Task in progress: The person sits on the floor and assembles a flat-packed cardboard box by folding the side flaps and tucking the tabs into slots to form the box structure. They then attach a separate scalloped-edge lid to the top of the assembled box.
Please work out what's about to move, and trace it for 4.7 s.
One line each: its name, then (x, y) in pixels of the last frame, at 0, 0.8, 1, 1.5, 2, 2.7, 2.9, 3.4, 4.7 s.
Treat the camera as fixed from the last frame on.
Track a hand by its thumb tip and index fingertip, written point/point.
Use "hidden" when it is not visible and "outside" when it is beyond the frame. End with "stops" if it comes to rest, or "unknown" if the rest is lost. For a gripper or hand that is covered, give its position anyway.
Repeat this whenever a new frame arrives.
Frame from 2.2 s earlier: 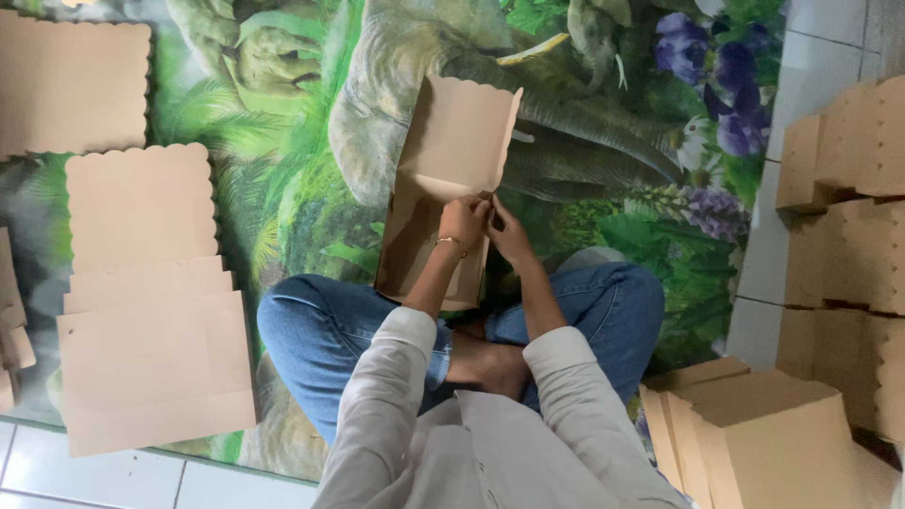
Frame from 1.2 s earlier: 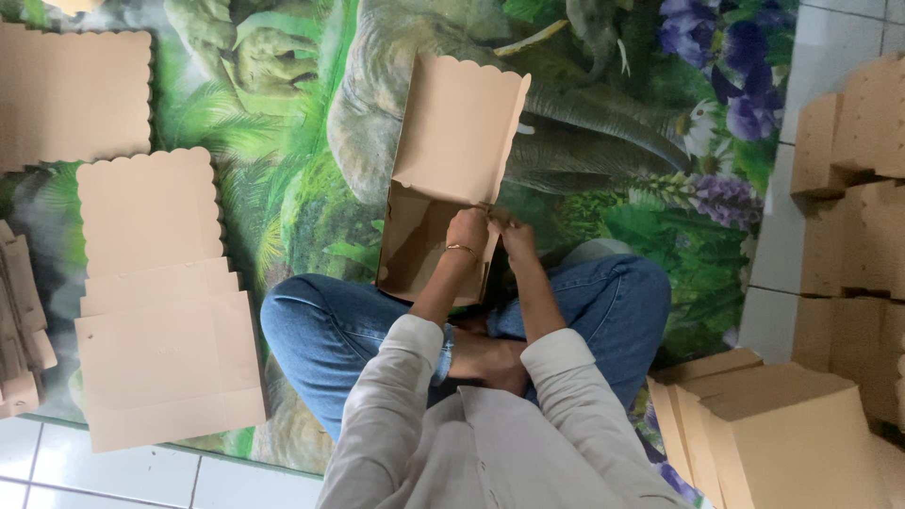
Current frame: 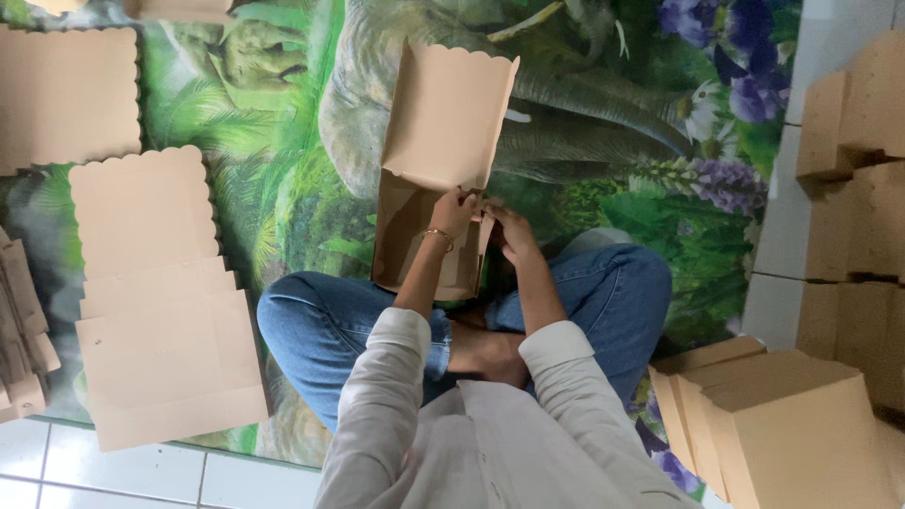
brown cardboard box with scalloped lid: (438, 175) (443, 172) (445, 170) (447, 171) (450, 174) (450, 179) (450, 180) (452, 181) (458, 179)
left hand: (475, 198)/(471, 200) (481, 204)/(479, 201) (482, 204)/(480, 202) (484, 203)/(479, 202) (490, 200)/(486, 198) (490, 200)/(496, 203) (491, 197)/(495, 202) (494, 212)/(489, 218) (397, 203)/(389, 215)
right hand: (479, 201)/(481, 205) (482, 194)/(485, 196) (483, 197)/(490, 200) (485, 201)/(490, 201) (492, 198)/(494, 199) (494, 203)/(496, 204) (492, 203)/(497, 205) (489, 205)/(495, 206) (406, 206)/(418, 210)

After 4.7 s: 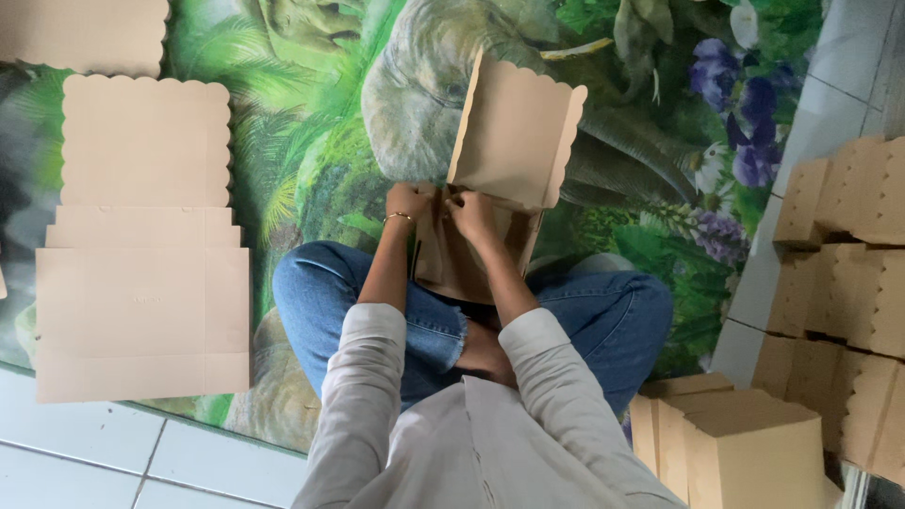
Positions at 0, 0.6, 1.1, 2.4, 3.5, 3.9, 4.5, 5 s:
brown cardboard box with scalloped lid: (498, 184) (497, 180) (484, 168) (479, 175) (477, 181) (477, 184) (489, 182) (490, 182)
left hand: (427, 194)/(418, 204) (434, 190)/(424, 196) (427, 197)/(427, 206) (433, 196)/(428, 200) (425, 198)/(419, 198) (420, 193)/(418, 196) (422, 218)/(422, 214) (426, 216)/(425, 219)
right hand: (446, 199)/(454, 205) (441, 192)/(443, 193) (441, 189)/(439, 189) (433, 233)/(438, 225) (438, 243)/(440, 234) (442, 244)/(442, 233) (432, 206)/(437, 212) (445, 209)/(442, 203)

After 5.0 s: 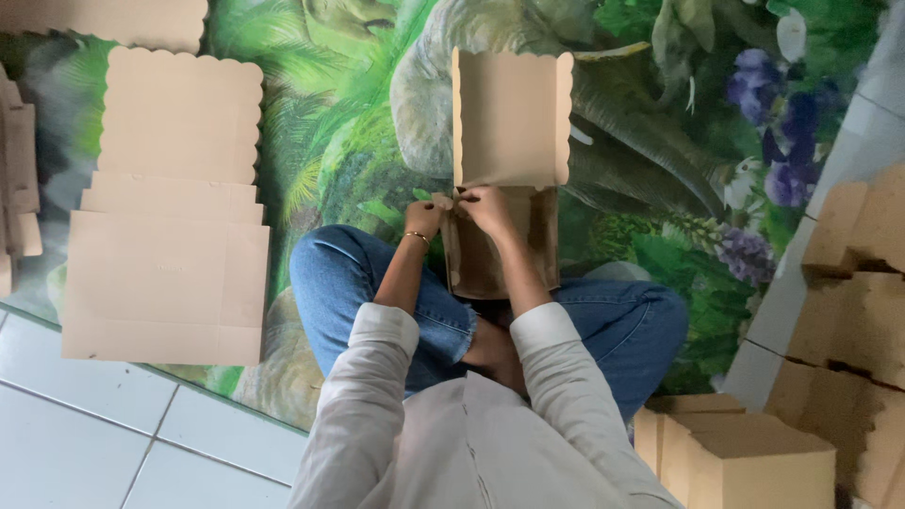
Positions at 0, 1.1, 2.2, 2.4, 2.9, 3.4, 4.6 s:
left hand: (441, 208)/(440, 211) (463, 207)/(455, 209) (455, 205)/(450, 206) (458, 204)/(455, 205) (462, 195)/(439, 190) (461, 187)/(445, 178) (457, 207)/(450, 174)
right hand: (460, 202)/(458, 196) (459, 207)/(458, 205) (462, 208)/(465, 202) (462, 206)/(465, 203) (458, 206)/(459, 206) (456, 209)/(455, 208) (531, 178)/(527, 177)

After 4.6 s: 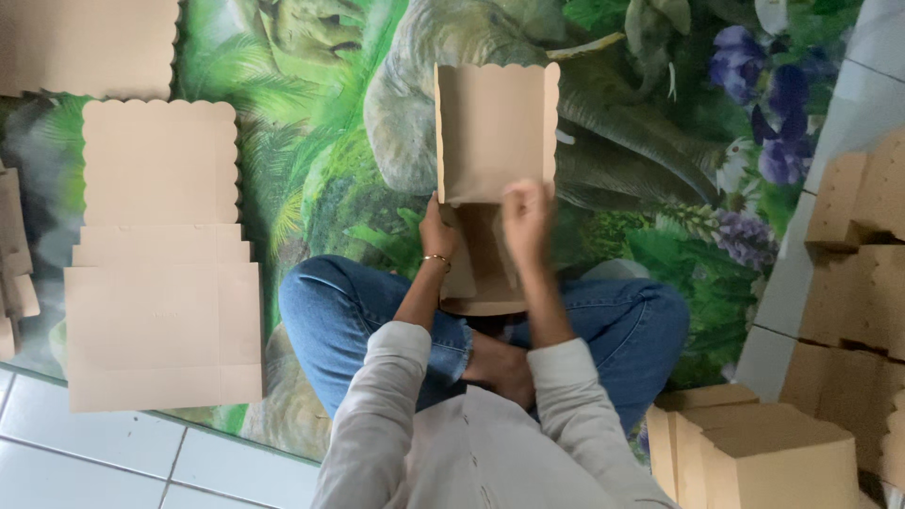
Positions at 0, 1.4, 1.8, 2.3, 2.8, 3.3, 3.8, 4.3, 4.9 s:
brown cardboard box with scalloped lid: (491, 194) (545, 310) (530, 310) (539, 316) (582, 247) (452, 178) (445, 191) (442, 196) (437, 194)
left hand: (446, 223)/(435, 192) (486, 167)/(501, 159) (501, 207)/(517, 187) (516, 227)/(495, 171) (499, 277)/(524, 251) (511, 307)/(472, 290) (514, 284)/(507, 284) (512, 282)/(504, 281) (506, 285)/(498, 284)
right hand: (512, 190)/(509, 190) (689, 203)/(660, 200) (639, 208)/(627, 207) (618, 227)/(692, 185) (788, 206)/(762, 202) (531, 279)/(535, 280) (519, 292)/(522, 288) (513, 296)/(513, 283) (511, 287)/(513, 288)

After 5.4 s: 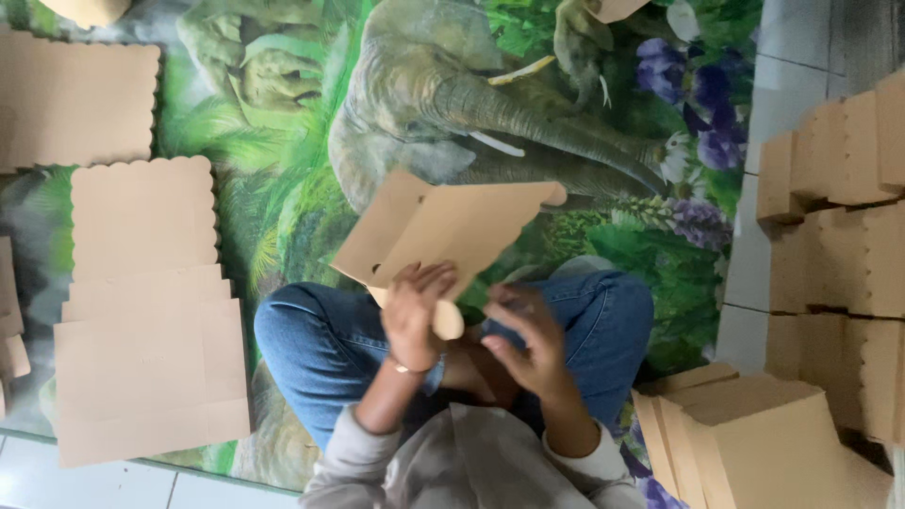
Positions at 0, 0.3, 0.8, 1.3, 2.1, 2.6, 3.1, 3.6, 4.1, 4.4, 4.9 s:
brown cardboard box with scalloped lid: (436, 238) (467, 258) (457, 211) (449, 210) (436, 216) (433, 219) (433, 226) (436, 228) (436, 227) (444, 223) (446, 223)
left hand: (448, 287)/(457, 275) (388, 222)/(391, 210) (408, 146)/(407, 129) (406, 154)/(407, 139) (402, 163)/(410, 160) (385, 172)/(401, 167) (437, 203)/(432, 163) (435, 203)/(429, 164) (438, 195)/(426, 157) (432, 186)/(424, 153) (438, 181)/(428, 150)
right hand: (479, 336)/(484, 304) (557, 239)/(634, 189) (507, 184)/(518, 120) (513, 155)/(507, 138) (502, 159)/(485, 157) (461, 179)/(462, 156) (464, 195)/(465, 165) (460, 195)/(477, 169) (474, 199)/(473, 159) (521, 184)/(514, 168) (449, 169)/(460, 158)

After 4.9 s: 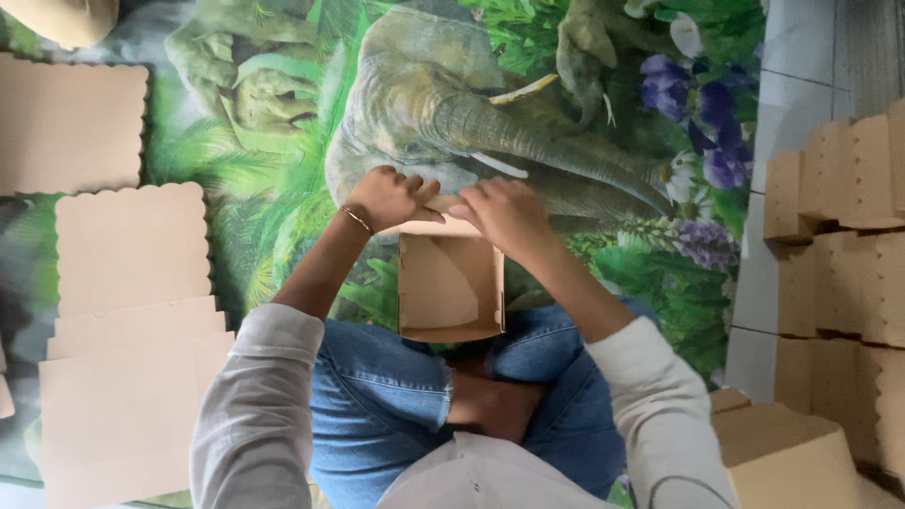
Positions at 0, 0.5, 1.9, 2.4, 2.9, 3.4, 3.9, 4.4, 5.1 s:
left hand: (442, 217)/(432, 186) (434, 202)/(425, 193) (395, 187)/(400, 182) (415, 173)/(373, 152) (506, 283)/(491, 292) (488, 288)/(475, 294) (505, 285)/(492, 295) (505, 283)/(500, 291) (508, 289)/(507, 290)
right hand: (456, 210)/(466, 197) (465, 202)/(484, 200) (540, 206)/(533, 200) (542, 238)/(549, 243) (516, 283)/(514, 275) (513, 282)/(512, 279) (524, 279)/(524, 278) (521, 279)/(522, 279) (514, 288)/(517, 290)

